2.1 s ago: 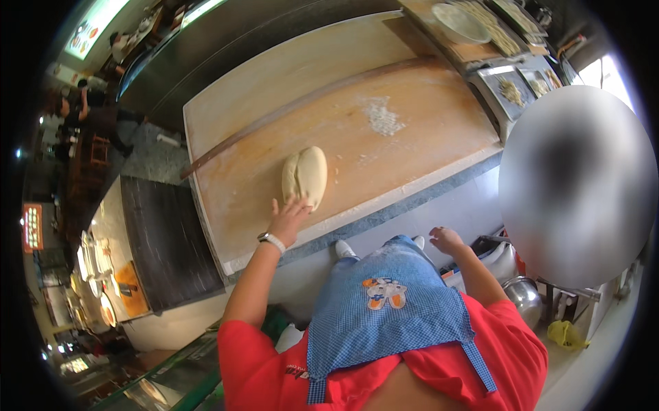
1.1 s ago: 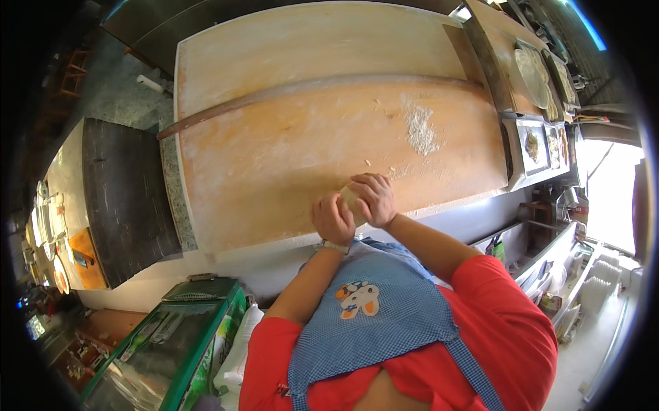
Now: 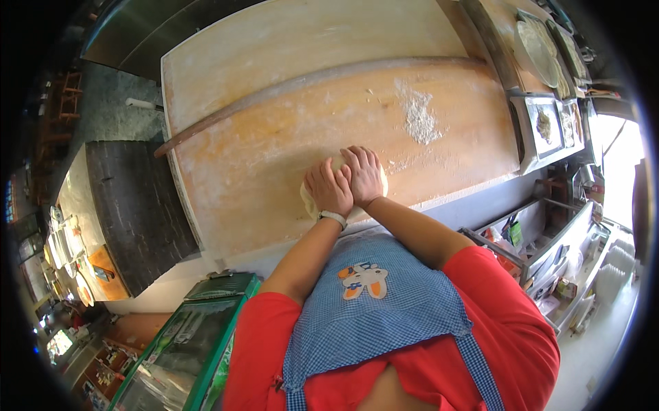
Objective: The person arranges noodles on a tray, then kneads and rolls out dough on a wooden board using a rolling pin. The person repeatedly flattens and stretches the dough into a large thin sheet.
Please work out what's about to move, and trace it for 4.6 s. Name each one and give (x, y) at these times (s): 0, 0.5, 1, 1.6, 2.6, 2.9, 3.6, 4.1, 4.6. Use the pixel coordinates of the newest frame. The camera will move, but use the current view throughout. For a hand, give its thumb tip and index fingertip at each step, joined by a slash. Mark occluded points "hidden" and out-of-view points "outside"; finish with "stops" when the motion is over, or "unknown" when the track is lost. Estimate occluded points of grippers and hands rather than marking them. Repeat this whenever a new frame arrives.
pale dough: (344, 189) (344, 183) (348, 182) (343, 181) (337, 178) (341, 165) (343, 164) (342, 175) (340, 172)
left hand: (339, 169)/(328, 157) (342, 159)/(331, 147) (333, 178)/(315, 155) (340, 186)/(323, 163) (369, 175)/(356, 150) (372, 153)/(358, 127) (349, 190)/(345, 189) (337, 163)/(325, 142) (330, 179)/(318, 155)
right hand: (341, 167)/(345, 149) (339, 160)/(341, 145) (321, 174)/(321, 158) (329, 186)/(324, 160) (353, 161)/(355, 137) (371, 147)/(371, 127) (342, 142)/(337, 124) (329, 165)/(326, 142) (325, 179)/(324, 150)

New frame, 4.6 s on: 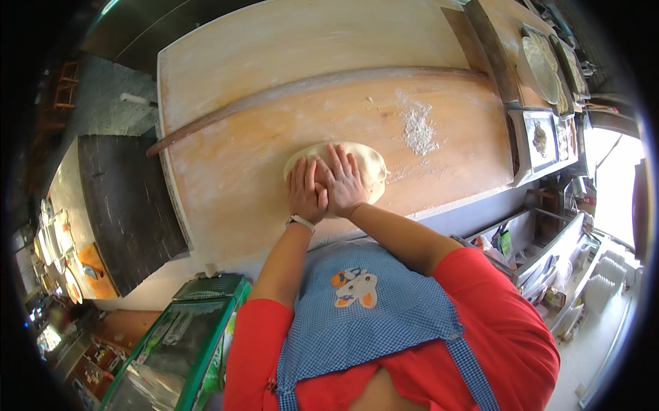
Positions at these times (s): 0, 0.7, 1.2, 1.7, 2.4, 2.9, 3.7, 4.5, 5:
left hand: (325, 186)/(315, 161) (342, 172)/(325, 145) (358, 178)/(355, 150) (340, 147)/(332, 127) (314, 167)/(304, 155) (316, 169)/(299, 152) (338, 200)/(323, 173) (362, 209)/(348, 178) (317, 161)/(295, 139)
right hand: (320, 186)/(321, 156) (334, 172)/(334, 144) (339, 168)/(335, 140) (338, 148)/(345, 137) (312, 169)/(314, 154) (314, 169)/(314, 146) (323, 198)/(318, 171) (339, 178)/(332, 153) (333, 152)/(336, 125)

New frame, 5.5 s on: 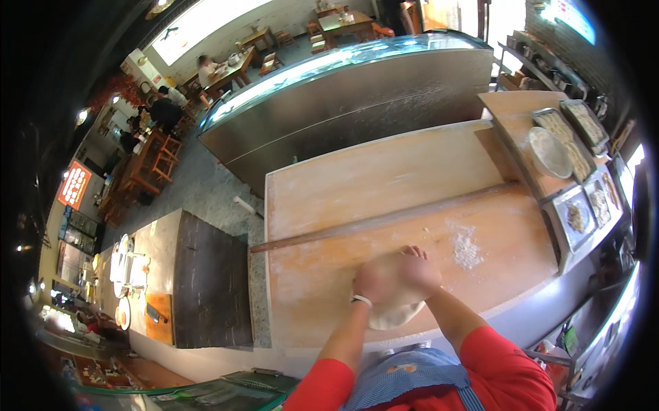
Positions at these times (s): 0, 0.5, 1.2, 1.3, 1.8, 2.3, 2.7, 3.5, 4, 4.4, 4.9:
pale dough: (396, 291) (388, 297) (410, 290) (409, 288) (407, 288) (405, 281) (406, 288) (408, 282) (405, 279) (407, 274) (402, 304)
left hand: (385, 279)/(373, 265) (368, 305)/(368, 311) (394, 296)/(386, 278) (393, 293)/(387, 275) (410, 290)/(396, 273) (419, 289)/(408, 264) (432, 309)/(421, 282) (403, 295)/(393, 272) (401, 272)/(384, 252) (400, 264)/(387, 246) (403, 278)/(391, 260)
right hand: (400, 267)/(401, 252) (409, 283)/(414, 284) (389, 296)/(387, 277) (389, 293)/(387, 275) (407, 280)/(408, 258) (405, 266)/(401, 248) (419, 282)/(417, 264) (396, 294)/(395, 274) (417, 264)/(420, 244) (416, 255)/(422, 239) (417, 284)/(423, 264)

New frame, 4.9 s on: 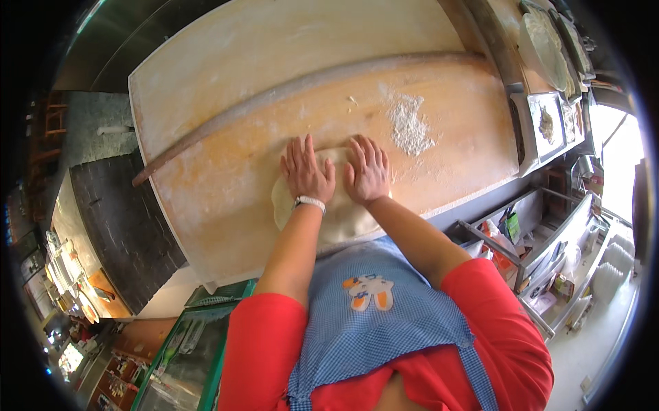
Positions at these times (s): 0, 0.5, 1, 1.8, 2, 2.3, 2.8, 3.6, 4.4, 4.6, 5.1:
pale dough: (332, 196) (336, 187) (329, 181) (329, 183) (330, 181) (329, 187) (326, 177) (328, 167) (329, 195) (328, 175) (322, 171)
left hand: (329, 160)/(308, 136) (309, 158)/(290, 133) (305, 154)/(286, 133) (333, 200)/(314, 174) (333, 195)/(315, 168) (348, 213)/(331, 185) (337, 168)/(320, 138) (329, 227)/(317, 202) (259, 228)/(264, 230) (253, 215)/(260, 222) (300, 167)/(282, 146)
right hand: (348, 166)/(354, 139) (315, 157)/(319, 130) (309, 153)/(311, 126) (326, 200)/(321, 172) (327, 196)/(320, 168) (338, 209)/(333, 185) (344, 163)/(348, 137) (381, 168)/(387, 166) (297, 220)/(293, 210) (338, 165)/(334, 151) (345, 139)/(359, 115)

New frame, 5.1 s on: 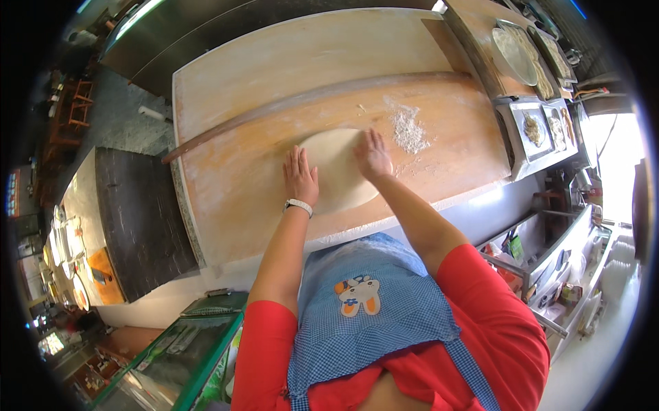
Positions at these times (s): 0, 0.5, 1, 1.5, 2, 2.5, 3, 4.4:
long wooden rolling pin: (317, 94) (317, 94) (317, 94) (333, 117) (342, 173) (333, 150) (331, 136) (330, 159)
left hand: (316, 170)/(302, 149) (326, 165)/(310, 139) (361, 181)/(343, 152) (359, 179)/(345, 147) (301, 181)/(283, 165) (303, 146)/(293, 141) (314, 136)/(303, 131) (281, 174)/(269, 172)
right hand: (355, 149)/(368, 130) (331, 158)/(335, 133) (358, 103)/(368, 83) (362, 124)/(366, 111) (379, 168)/(384, 150) (358, 143)/(363, 129) (359, 124)/(364, 124) (359, 140)/(363, 138)

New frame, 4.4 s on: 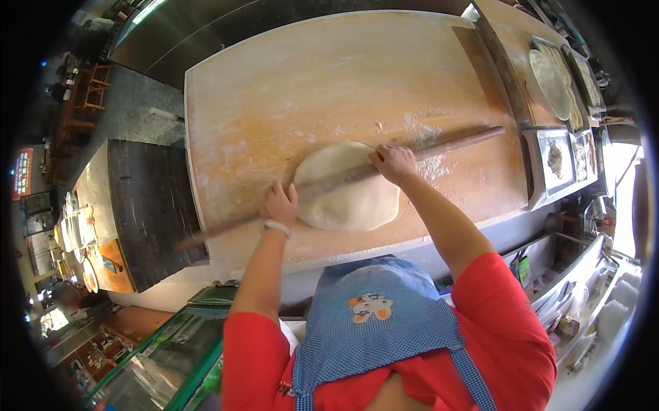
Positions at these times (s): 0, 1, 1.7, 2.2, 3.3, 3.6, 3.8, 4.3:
long wooden rolling pin: (343, 178) (330, 160) (336, 163) (332, 144) (330, 163) (325, 156) (342, 174) (339, 164)
left hand: (293, 187)/(281, 184) (304, 167)/(296, 146) (335, 157)/(323, 152) (319, 122)/(308, 127) (297, 190)/(296, 163) (291, 163)/(281, 144) (324, 175)/(305, 157) (325, 158)/(314, 138)
right hand: (375, 158)/(379, 155) (348, 150)/(357, 141) (348, 161)/(354, 156) (348, 130)/(354, 131) (349, 157)/(348, 130) (344, 135)/(348, 127) (368, 160)/(373, 158) (346, 161)/(350, 146)

